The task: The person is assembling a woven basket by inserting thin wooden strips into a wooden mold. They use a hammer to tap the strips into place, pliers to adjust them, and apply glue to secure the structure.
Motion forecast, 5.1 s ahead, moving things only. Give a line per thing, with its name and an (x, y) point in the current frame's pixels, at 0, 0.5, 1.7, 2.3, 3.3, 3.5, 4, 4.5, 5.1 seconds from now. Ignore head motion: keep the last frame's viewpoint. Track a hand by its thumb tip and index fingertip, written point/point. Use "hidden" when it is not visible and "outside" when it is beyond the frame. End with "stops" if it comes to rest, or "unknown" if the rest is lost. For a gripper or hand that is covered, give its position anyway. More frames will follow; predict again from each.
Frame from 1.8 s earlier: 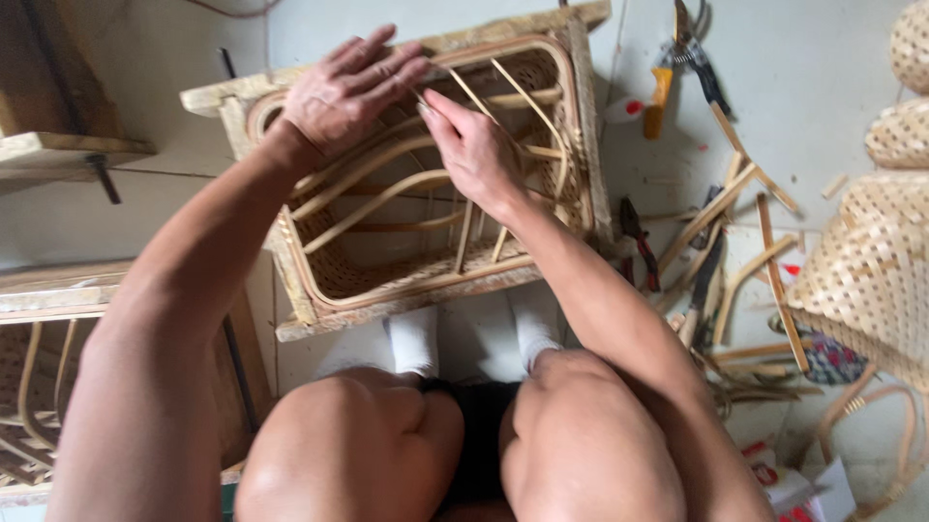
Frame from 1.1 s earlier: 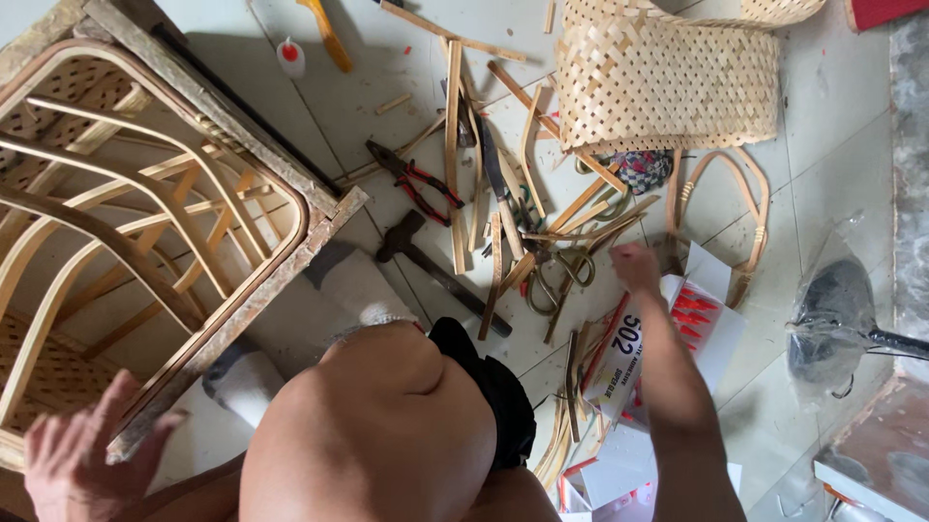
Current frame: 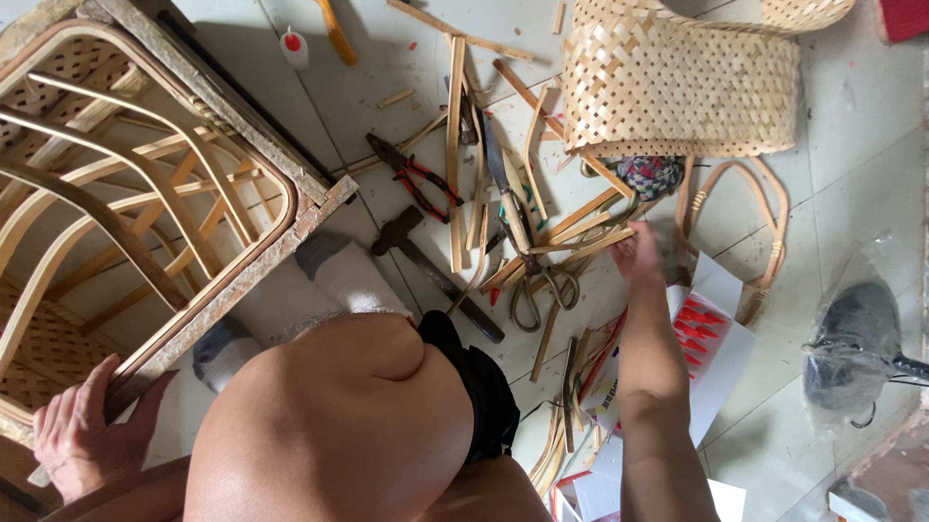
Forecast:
pale bamboo strip: hidden hidden hidden (473, 97) (487, 65) (512, 40) outside outside (29, 264)
left hand: (162, 386)/(112, 377) (167, 386)/(118, 378) (170, 399)/(115, 376) (165, 399)/(114, 376) (168, 396)/(114, 374) (167, 395)/(115, 374) (178, 392)/(128, 363) (186, 387)/(147, 362) outside
right hand: (627, 219)/(617, 225) (609, 211)/(622, 212) (491, 170)/(491, 159) (463, 99)/(455, 105) (554, 84)/(557, 82) (592, 19)/(597, 18) outside outside outside

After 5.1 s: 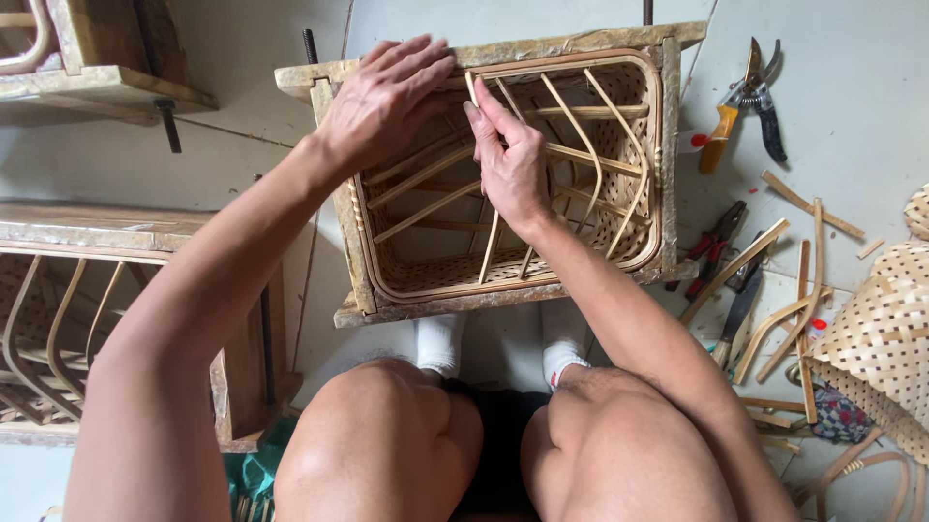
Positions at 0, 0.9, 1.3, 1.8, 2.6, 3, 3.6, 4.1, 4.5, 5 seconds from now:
hammer: (623, 358) (623, 358) (623, 358) (623, 358) (623, 358) (623, 358) (623, 358) (623, 358) (623, 358) (640, 339)
tan bamboo strip: (766, 325) (784, 304) (791, 296) (837, 174) (462, 170) (458, 166) (459, 187) (454, 214) (430, 173) (430, 173)
left hand: (443, 94)/(452, 49) (353, 94)/(353, 78) (376, 85)/(356, 58) (391, 214)/(378, 169) (427, 317)/(424, 282) (426, 315)/(426, 277) (388, 95)/(432, 58) (383, 107)/(425, 75) (403, 331)/(413, 293) (408, 323)/(439, 295)
right hand: (471, 115)/(473, 82) (737, 257)/(730, 258) (759, 299)/(770, 306) (824, 193)/(831, 159) (457, 131)/(457, 91) (461, 123)/(457, 80) (435, 120)/(434, 87) (420, 143)/(426, 103) (706, 295)/(711, 278) (620, 344)/(634, 338)

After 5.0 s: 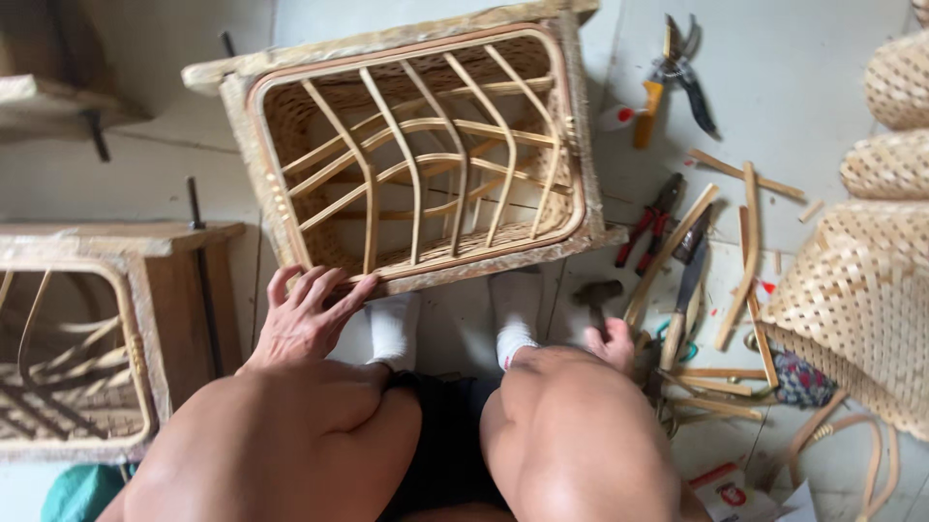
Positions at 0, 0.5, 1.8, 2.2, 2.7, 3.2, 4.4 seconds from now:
wooden mold with woven basket: (414, 152) (416, 157) (381, 146) stops
hammer: (601, 316) (607, 302) (274, 240) (375, 64) (292, 48) (524, 3) (628, 112)
left hand: (350, 310)/(373, 277) (311, 271)/(285, 224) (241, 247)/(269, 227) (192, 174)/(176, 149) (168, 86)/(169, 66) outside (321, 140)/(315, 110)
right hand: (582, 324)/(596, 316) (571, 311)/(574, 270) (276, 248)/(261, 214) (361, 71)/(358, 65) (286, 45)/(280, 40) outside (613, 119)/(601, 120)

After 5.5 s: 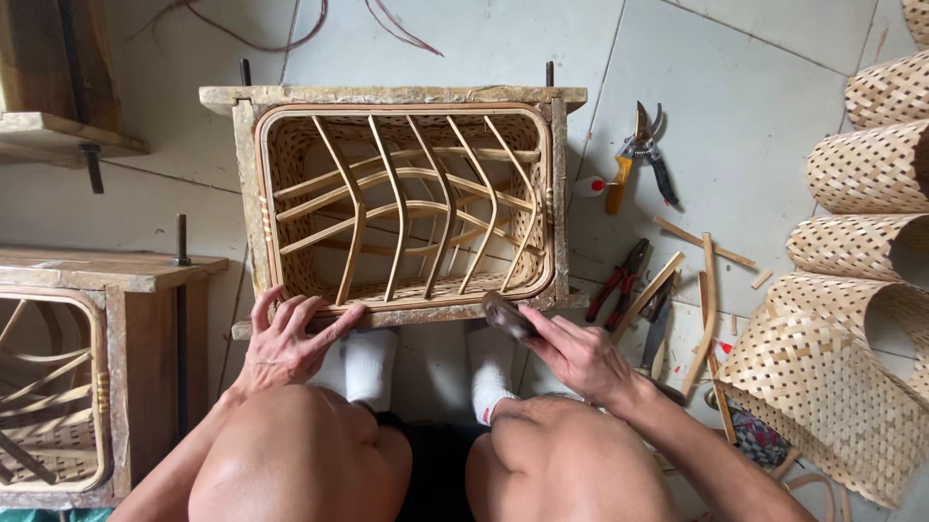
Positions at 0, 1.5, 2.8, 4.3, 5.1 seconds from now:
wooden mold with woven basket: (406, 206) (444, 141) (447, 106) (440, 147) (434, 159)
hammer: (544, 336) (588, 280) (369, 221) outside (580, 35)
left hand: (320, 337)/(358, 309) (354, 161)/(329, 105) (373, 298)/(331, 239) (346, 226)/(333, 198) (343, 223)/(332, 204)
right hand: (534, 347)/(527, 306) (572, 272)/(572, 267) (363, 226)/(349, 198) outside outside

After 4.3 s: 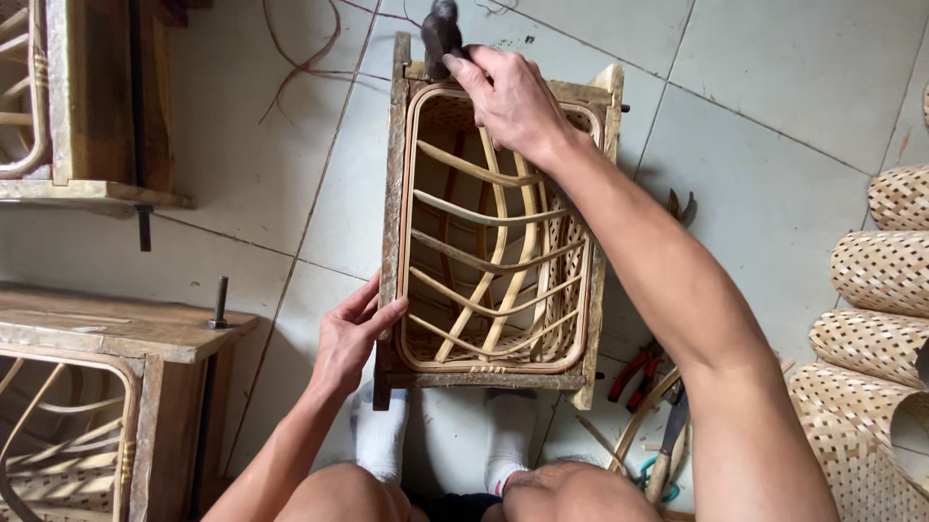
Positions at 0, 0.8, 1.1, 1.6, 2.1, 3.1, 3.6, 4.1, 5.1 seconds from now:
hammer: (464, 65) (656, 154) (670, 161) (553, 107) (571, 113) (630, 404) (591, 442) (643, 454) (600, 384)
left hand: (401, 303)/(386, 267) (397, 298)/(383, 271) (396, 295)/(380, 268) (399, 294)/(387, 268) (404, 296)/(389, 265) (418, 395)/(469, 378) (433, 397)/(457, 370) (373, 353)/(365, 317) (388, 352)/(379, 312)
right hand: (463, 67)/(464, 90) (648, 107)/(626, 116) (650, 110)/(637, 134) (549, 99)/(542, 116) (560, 109)/(549, 107) (626, 409)/(618, 402) (583, 445)/(588, 410) (636, 465)/(625, 466) (585, 396)/(577, 389)

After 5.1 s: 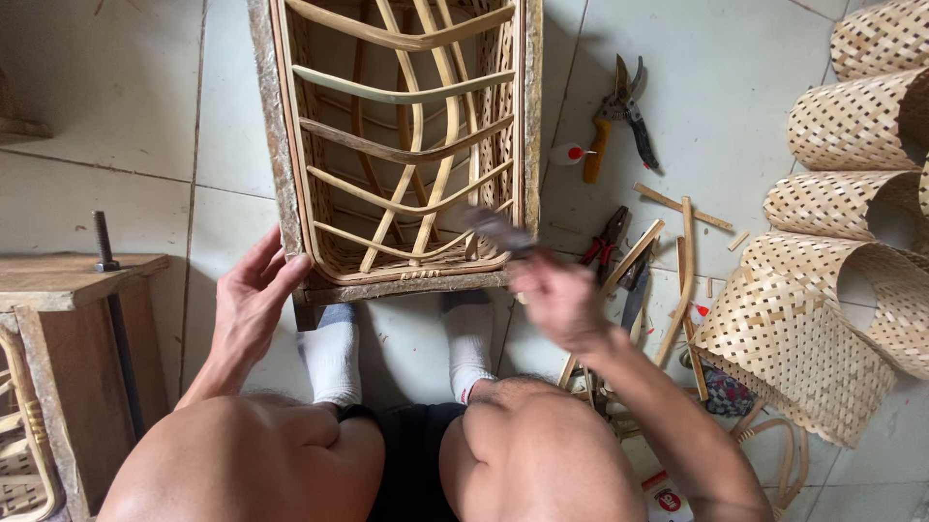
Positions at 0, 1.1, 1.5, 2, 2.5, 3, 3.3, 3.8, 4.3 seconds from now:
wooden mold with woven basket: (404, 119) (415, 116) (423, 119) (408, 115) (404, 120) (383, 132) (385, 134) (382, 119) (383, 125)
hammer: (525, 254) (572, 295) (576, 326) (537, 324) (542, 328) (598, 214) outside outside outside
left hand: (298, 262)/(286, 224) (316, 253)/(296, 210) (330, 259)/(298, 208) (332, 255)/(288, 188) (304, 256)/(267, 193) (293, 253)/(241, 196) (285, 257)/(238, 194) (285, 246)/(236, 186) (286, 250)/(240, 188)
right hand: (510, 269)/(503, 265) (570, 306)/(565, 306) (565, 333)/(574, 316) (525, 334)/(535, 317) (531, 339)/(542, 320) (591, 206)/(578, 215) outside outside outside

